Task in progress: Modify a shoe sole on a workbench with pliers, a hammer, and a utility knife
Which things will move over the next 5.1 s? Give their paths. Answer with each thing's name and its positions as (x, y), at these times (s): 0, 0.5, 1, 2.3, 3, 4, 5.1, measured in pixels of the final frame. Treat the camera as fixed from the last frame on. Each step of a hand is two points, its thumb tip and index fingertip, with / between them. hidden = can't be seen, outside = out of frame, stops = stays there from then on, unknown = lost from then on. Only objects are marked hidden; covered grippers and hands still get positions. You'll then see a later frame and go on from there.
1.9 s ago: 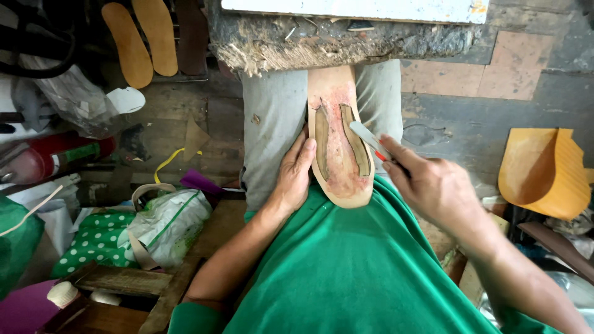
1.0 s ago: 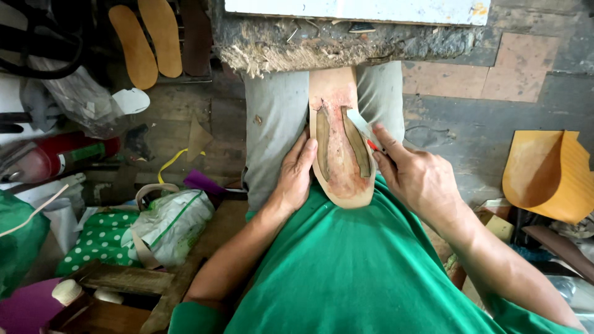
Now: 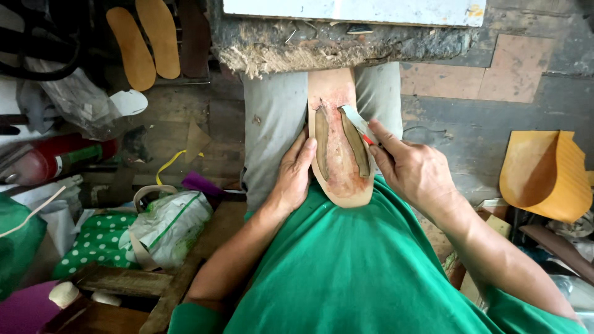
red and black utility knife: (368, 140) (387, 163) (367, 135) (408, 134) (374, 131) (373, 137) (374, 139)
left hand: (318, 141)/(318, 121) (314, 140)/(316, 121) (317, 140)/(316, 122) (348, 115)/(344, 120) (347, 116)/(348, 119) (344, 117)/(350, 120) (345, 126)/(349, 120)
right hand: (376, 152)/(373, 124) (397, 175)/(390, 144) (376, 146)/(370, 118) (411, 142)/(410, 131) (376, 141)/(375, 123) (375, 149)/(373, 130) (375, 149)/(370, 130)

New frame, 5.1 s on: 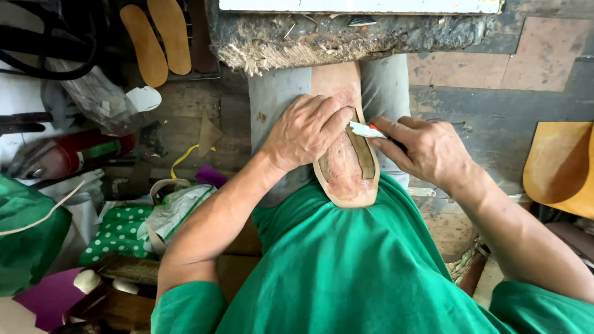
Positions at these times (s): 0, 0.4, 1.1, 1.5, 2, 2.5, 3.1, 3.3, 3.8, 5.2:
red and black utility knife: (377, 133) (393, 146) (381, 137) (407, 177) (387, 146) (414, 176) (389, 155) (397, 168) (393, 145) (401, 193)
left hand: (342, 120)/(348, 113) (339, 122)/(350, 114) (338, 119)/(350, 111) (336, 123)/(347, 112) (338, 122)/(350, 111) (339, 113)/(342, 114) (327, 123)/(343, 114) (326, 122)/(341, 113) (328, 120)/(343, 109) (331, 117)/(340, 105)
right hand: (377, 142)/(372, 123) (396, 159)/(391, 140) (382, 149)/(379, 130) (414, 188)/(410, 166) (386, 159)/(384, 139) (415, 188)/(417, 166) (387, 168)/(388, 148) (398, 184)/(400, 162) (386, 159)/(388, 138) (403, 207)/(402, 185)

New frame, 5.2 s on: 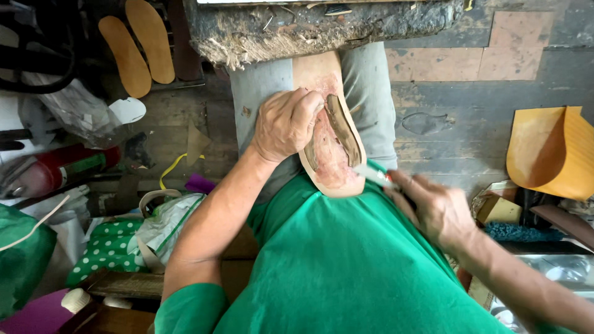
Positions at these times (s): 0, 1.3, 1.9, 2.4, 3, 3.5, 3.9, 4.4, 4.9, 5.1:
tan sandal sole with brown leather strips: (327, 122) (329, 122) (329, 121) (330, 120) (329, 119) (323, 119) (325, 121) (322, 120) (295, 130) (305, 132)
red and black utility knife: (389, 180) (381, 157) (385, 170) (389, 157) (404, 166) (351, 188) (352, 184) (488, 77) (446, 48) (436, 64)
left hand: (314, 107)/(323, 96) (312, 102)/(314, 93) (317, 100)/(320, 88) (318, 99)/(319, 88) (318, 101)/(319, 91) (145, 121)/(156, 121) (219, 113)/(215, 107) (317, 157)/(283, 115) (279, 164)/(266, 113) (271, 178)/(274, 118)
right hand: (392, 194)/(389, 173) (381, 168)/(381, 150) (389, 181)/(387, 162) (389, 170)/(386, 151) (403, 178)/(403, 160) (346, 189)/(347, 174) (351, 186)/(351, 173) (464, 89)/(479, 84) (413, 69)/(417, 54) (424, 79)/(407, 70)

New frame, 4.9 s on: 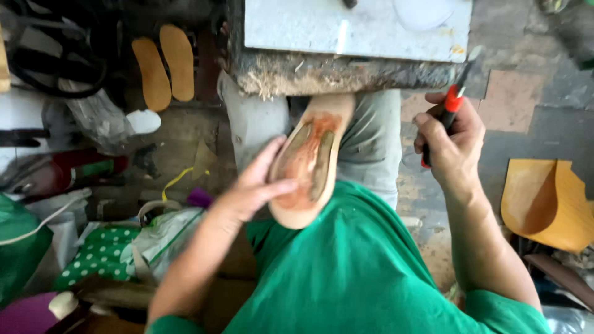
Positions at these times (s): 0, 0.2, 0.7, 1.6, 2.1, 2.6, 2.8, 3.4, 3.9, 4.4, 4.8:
tan sandal sole with brown leather strips: (313, 156) (322, 159) (347, 152) (352, 155) (360, 158) (348, 158) (350, 160) (353, 160) (346, 155) stops
red and black utility knife: (453, 100) (443, 113) (423, 112) (485, 109) (454, 125) (451, 133) (451, 135) (449, 141) (444, 148) (438, 147) (434, 149)
left hand: (296, 185)/(287, 138) (288, 197)/(294, 143) (366, 185)/(366, 132) (331, 208)/(326, 147) (329, 195)/(334, 173) (296, 201)/(294, 149) (301, 206)/(296, 157) (314, 207)/(314, 154) (305, 194)/(303, 154) (372, 167)/(376, 148) (344, 159)/(339, 146)
right hand: (423, 115)/(428, 103) (433, 124)/(418, 114) (398, 124)/(400, 123) (456, 110)/(466, 101) (427, 118)/(433, 118) (419, 133)/(428, 132) (422, 135)/(429, 134) (420, 134)/(427, 135) (411, 139)/(420, 140) (405, 143)/(413, 141) (405, 146)/(409, 143)

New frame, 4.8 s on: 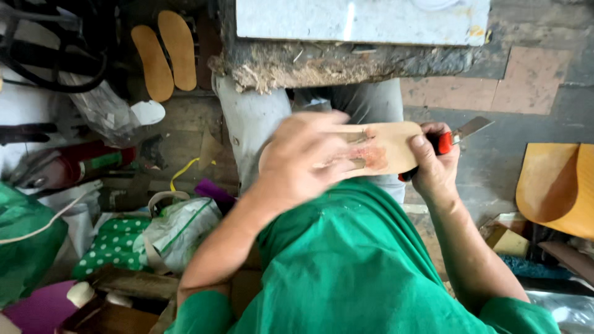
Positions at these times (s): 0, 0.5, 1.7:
tan sandal sole with brown leather strips: (345, 150) (351, 154) outside
red and black utility knife: (445, 142) (453, 139) outside
left hand: (347, 157)/(342, 143) (289, 166)/(283, 140) outside
right hand: (414, 139)/(419, 135) (436, 129)/(431, 126) outside

